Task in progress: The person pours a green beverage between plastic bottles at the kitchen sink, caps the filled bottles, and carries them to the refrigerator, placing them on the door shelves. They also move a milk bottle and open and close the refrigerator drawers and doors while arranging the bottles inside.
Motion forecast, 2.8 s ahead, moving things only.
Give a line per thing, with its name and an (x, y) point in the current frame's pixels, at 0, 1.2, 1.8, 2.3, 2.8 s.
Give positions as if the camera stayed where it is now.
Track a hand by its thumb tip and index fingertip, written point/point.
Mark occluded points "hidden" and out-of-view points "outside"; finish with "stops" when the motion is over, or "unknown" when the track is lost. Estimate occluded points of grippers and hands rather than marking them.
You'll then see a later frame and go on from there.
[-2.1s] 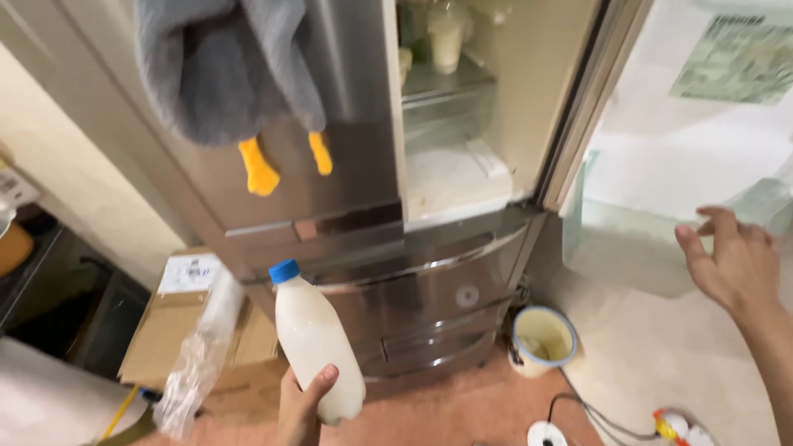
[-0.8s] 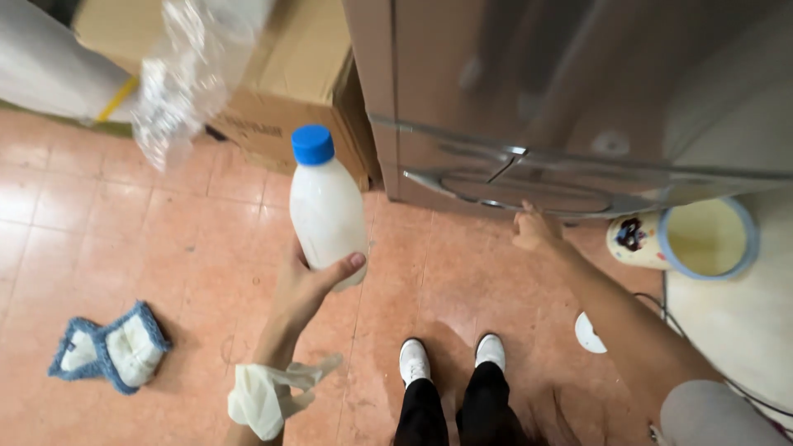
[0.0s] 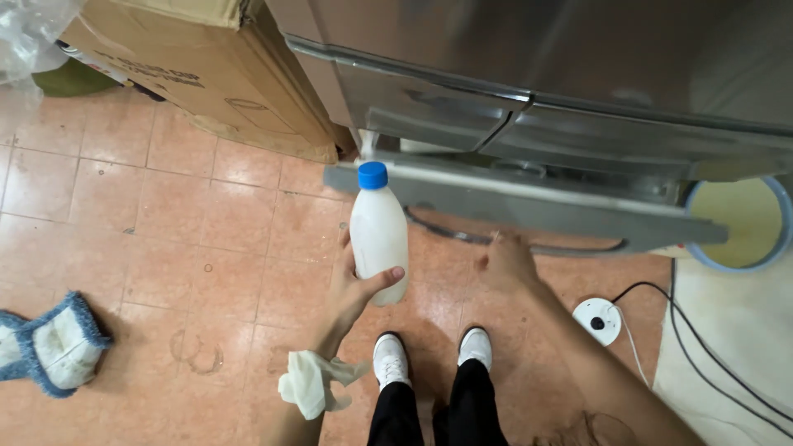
white milk bottle with blue cap: (379, 235) (528, 221) (539, 170) (539, 170) hidden
bottom refrigerator drawer: (520, 217) (509, 302) (510, 290) (508, 240) (515, 171)
left hand: (395, 272)/(379, 237) (524, 248)/(536, 209) (401, 311)/(385, 296) (417, 259)/(412, 251) (413, 201)/(385, 158)
right hand: (482, 260)/(489, 256) (530, 280)/(548, 268) (527, 271)/(547, 257) (530, 219)/(550, 225) (511, 223)/(516, 205)

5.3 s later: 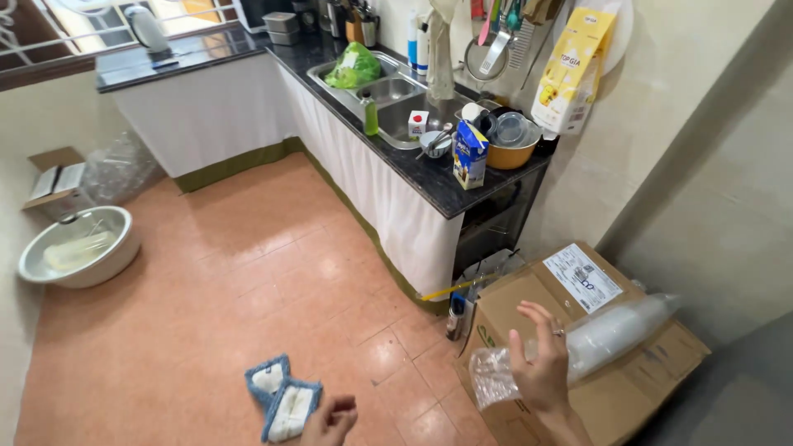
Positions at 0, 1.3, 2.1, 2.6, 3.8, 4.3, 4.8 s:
green drink bottle with black cap: (369, 115) (369, 115) (368, 117) (442, 129) outside hidden hidden
right hand: (518, 335)/(526, 310) (511, 229)/(525, 219) (473, 204)/(488, 200) (498, 217)/(519, 210) outside unknown

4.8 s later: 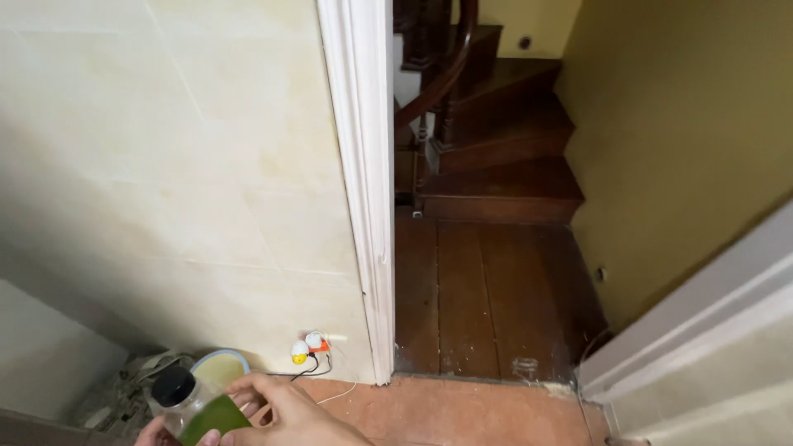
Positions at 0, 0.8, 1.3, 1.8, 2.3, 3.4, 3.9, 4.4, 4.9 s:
green drink bottle with black cap: (202, 413) (249, 414) (243, 436) outside outside hidden outside hidden outside
right hand: (227, 437)/(229, 401) (279, 431)/(267, 399) outside/(246, 415) outside outside (136, 331)/(116, 341) (178, 265)/(163, 274) (170, 250)/(156, 263) (165, 255)/(152, 265)

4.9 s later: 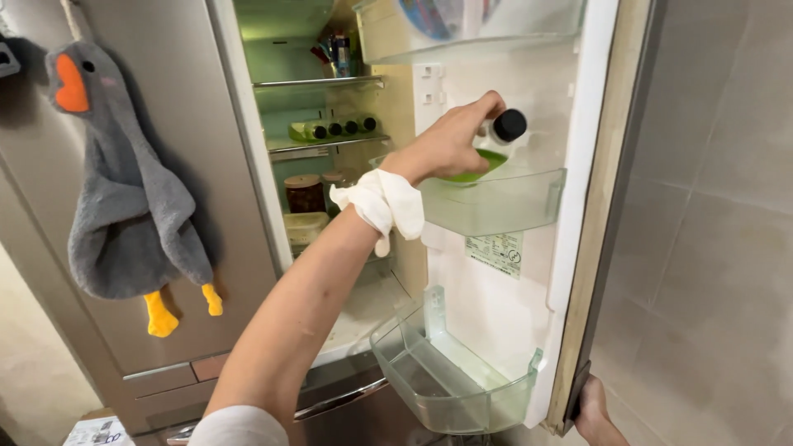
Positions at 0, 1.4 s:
right refrigerator door with clear shelves: (511, 217) (373, 260)
left hand: (493, 166)/(505, 115) outside
right hand: (579, 372)/(559, 369) (350, 344)/(351, 348)

